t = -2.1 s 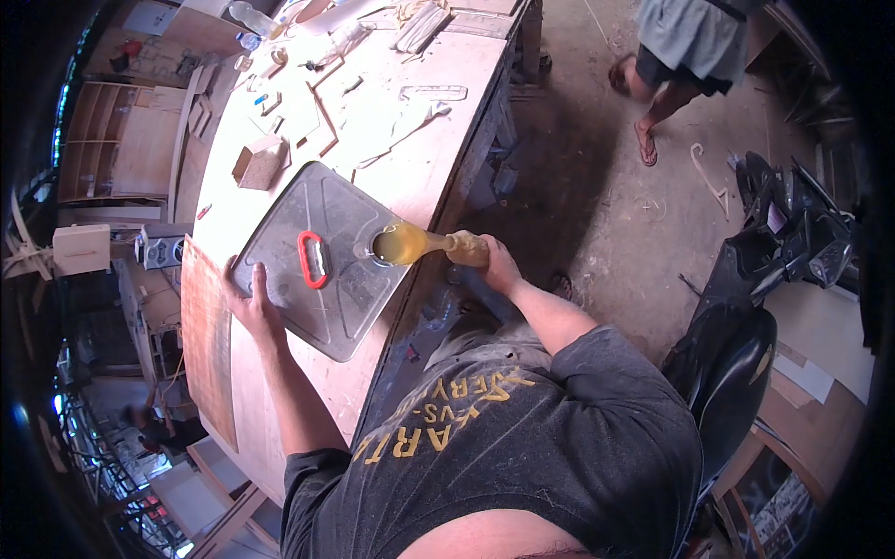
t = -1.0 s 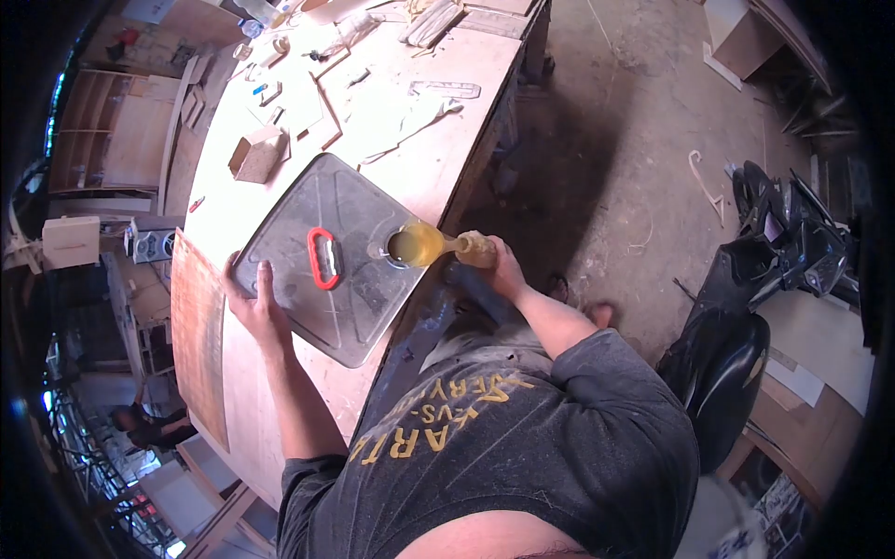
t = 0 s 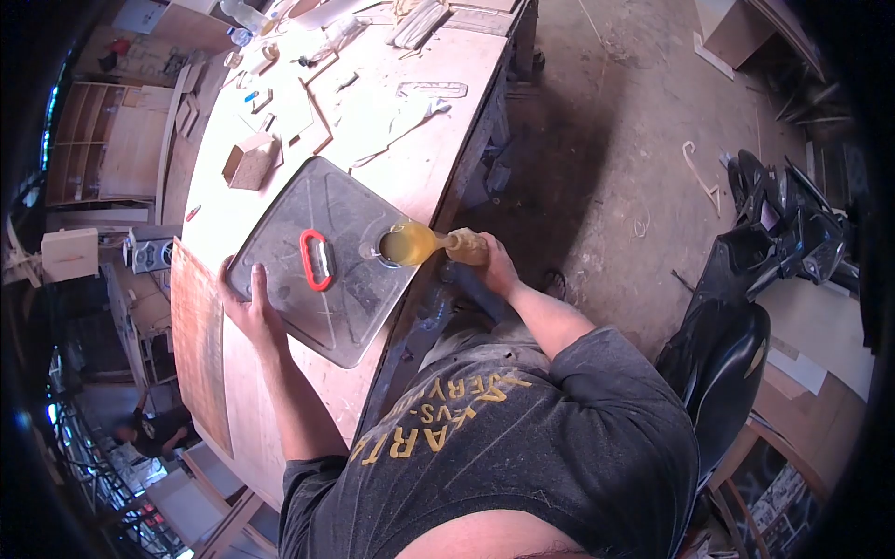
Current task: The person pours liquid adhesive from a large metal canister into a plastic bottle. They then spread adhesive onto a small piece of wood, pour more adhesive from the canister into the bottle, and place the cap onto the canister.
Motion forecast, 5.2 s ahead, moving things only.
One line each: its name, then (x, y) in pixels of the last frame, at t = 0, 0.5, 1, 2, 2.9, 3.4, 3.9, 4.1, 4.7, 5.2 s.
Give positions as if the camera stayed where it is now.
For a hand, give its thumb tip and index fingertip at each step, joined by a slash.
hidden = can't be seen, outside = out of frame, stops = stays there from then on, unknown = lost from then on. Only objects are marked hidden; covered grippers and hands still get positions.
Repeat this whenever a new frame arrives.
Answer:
right hand: (476, 261)/(479, 234) (475, 260)/(478, 234) (475, 260)/(480, 234) (473, 260)/(479, 235) (464, 258)/(468, 233) stops

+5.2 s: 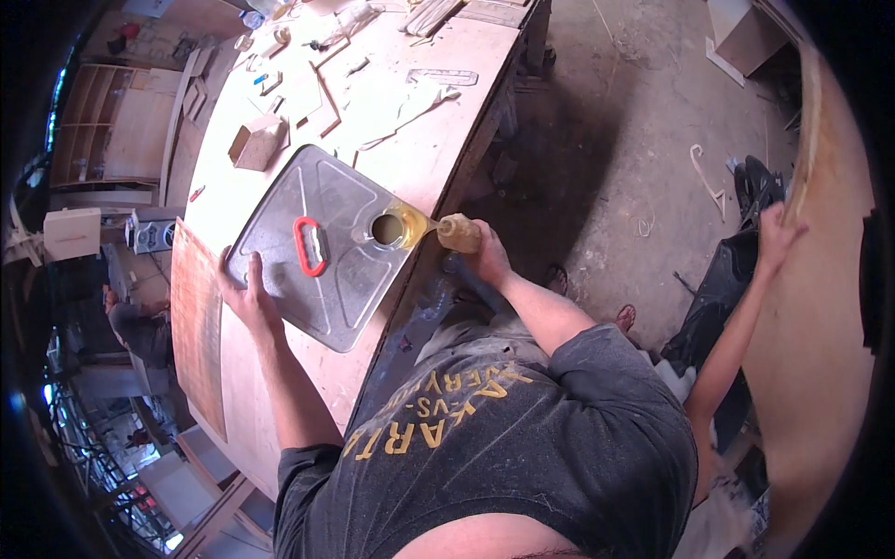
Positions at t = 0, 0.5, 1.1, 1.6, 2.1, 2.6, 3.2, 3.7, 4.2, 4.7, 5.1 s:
right hand: (465, 247)/(472, 222) (465, 245)/(470, 222) (467, 245)/(473, 222) (476, 246)/(485, 219) (476, 247)/(485, 219) (475, 247)/(483, 221) (473, 248)/(482, 221) (474, 247)/(484, 220) (479, 249)/(488, 223) stops

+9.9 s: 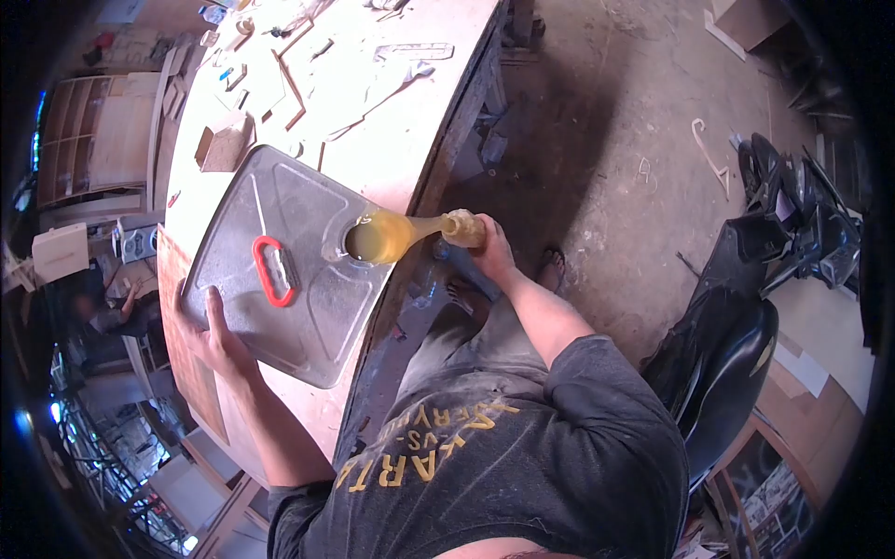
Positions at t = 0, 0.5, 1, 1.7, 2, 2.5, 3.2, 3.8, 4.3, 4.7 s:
large metal canister with red handle: (287, 268) (275, 273) (273, 274) (267, 284) (263, 285) (272, 285) stops
glue-stained plastic bottle: (464, 231) (449, 230) (424, 236) (414, 235) (396, 246) (379, 258) (217, 301) hidden hidden (251, 31)
left hand: (208, 289)/(186, 278) (203, 293)/(187, 281) (203, 293)/(186, 281) (201, 299)/(188, 288) (204, 306)/(195, 296) (215, 308)/(212, 297) (215, 315)/(204, 305) (186, 374)/(164, 373) (471, 303)/(448, 292) (414, 176)/(337, 173)
right hand: (472, 245)/(478, 216) (456, 244)/(462, 216) (430, 247)/(438, 220) (412, 255)/(422, 217) (399, 271)/(406, 231) (377, 283)/(386, 239) (235, 340)/(215, 279) unknown

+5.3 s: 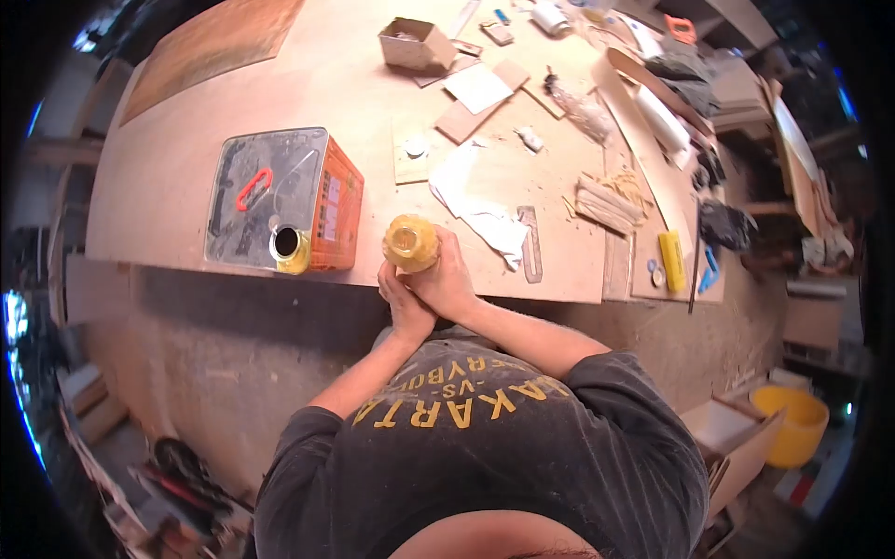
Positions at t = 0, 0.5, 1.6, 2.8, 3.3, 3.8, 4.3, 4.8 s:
small thin square piece of wood: (478, 88) (478, 88) (485, 88) (456, 244) (463, 277) (464, 292) (487, 266) (431, 272)
left hand: (435, 284)/(393, 256) (440, 266)/(407, 255) (430, 270)/(387, 248) (423, 270)/(391, 234) (429, 267)/(392, 240) stops
right hand: (405, 274)/(431, 226) (472, 255)/(453, 210) (498, 88)/(502, 83) (480, 252)/(465, 212) (479, 297)/(476, 260) (480, 312)/(488, 265) (516, 298)/(509, 244) (484, 292)/(429, 276)

